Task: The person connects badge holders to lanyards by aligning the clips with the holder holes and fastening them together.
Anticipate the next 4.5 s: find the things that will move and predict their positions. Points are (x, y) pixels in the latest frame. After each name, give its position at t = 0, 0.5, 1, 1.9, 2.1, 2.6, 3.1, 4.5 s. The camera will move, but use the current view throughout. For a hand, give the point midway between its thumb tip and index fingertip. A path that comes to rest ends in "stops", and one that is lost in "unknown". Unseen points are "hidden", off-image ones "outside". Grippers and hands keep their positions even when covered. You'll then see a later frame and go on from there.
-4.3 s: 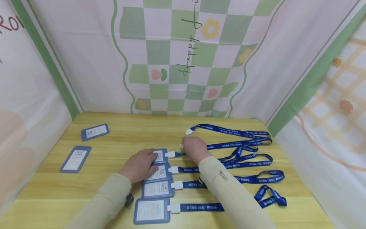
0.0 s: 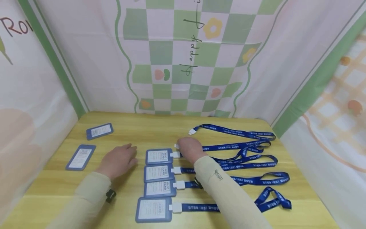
blue badge holder: (81, 157) (81, 157) (82, 156) (85, 156) (87, 155) (90, 155) (92, 154) (102, 152)
left hand: (145, 154) (121, 152) (105, 152) (107, 155) (109, 156) (111, 155) (114, 155) (124, 155)

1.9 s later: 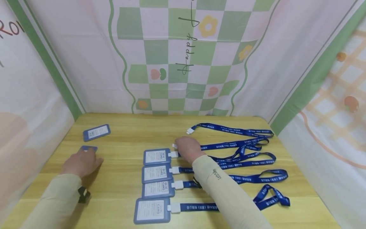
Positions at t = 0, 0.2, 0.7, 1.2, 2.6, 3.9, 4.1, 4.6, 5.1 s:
blue badge holder: (82, 158) (84, 158) (86, 157) (89, 156) (99, 153) (108, 152) (109, 152) stops
left hand: (105, 157) (106, 157) (109, 156) (112, 157) (121, 156) (129, 156) (130, 156) stops

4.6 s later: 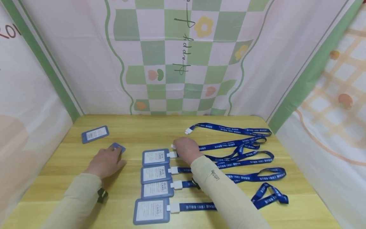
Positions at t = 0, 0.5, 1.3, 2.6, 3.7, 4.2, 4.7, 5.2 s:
blue badge holder: (109, 153) (110, 152) (113, 152) (121, 152) (127, 148) (131, 146) (134, 145) (137, 144)
left hand: (131, 157) (131, 157) (134, 156) (140, 154) (143, 149) (145, 149) (148, 148) (152, 147)

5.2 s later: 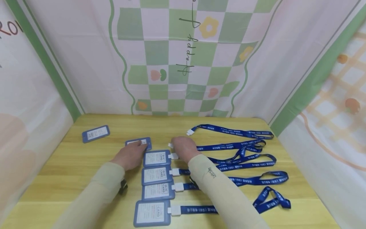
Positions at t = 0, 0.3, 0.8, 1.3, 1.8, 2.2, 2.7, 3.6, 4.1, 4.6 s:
blue badge holder: (138, 144) (141, 144) (144, 144) (146, 144) (148, 144) stops

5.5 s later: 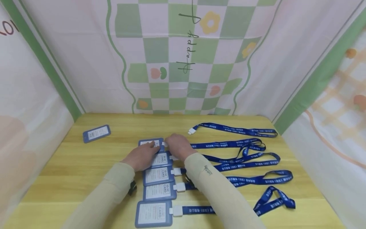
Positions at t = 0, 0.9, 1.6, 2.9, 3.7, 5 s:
right hand: (175, 146) (175, 147) (174, 146) (181, 136) (192, 133) (194, 134)

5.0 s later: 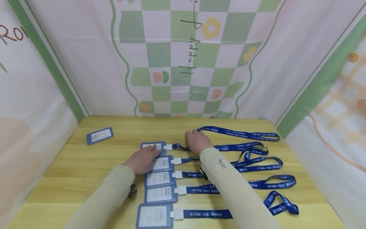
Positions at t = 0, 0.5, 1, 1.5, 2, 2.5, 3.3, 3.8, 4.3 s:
blue lanyard with white clip: (237, 134) (236, 133) (235, 134) (233, 134) (233, 134) (232, 134) (231, 141) (229, 141) (228, 141)
right hand: (196, 137) (197, 142) (198, 142) (198, 143) (198, 144) (196, 143) (196, 144) (191, 145) (191, 145)

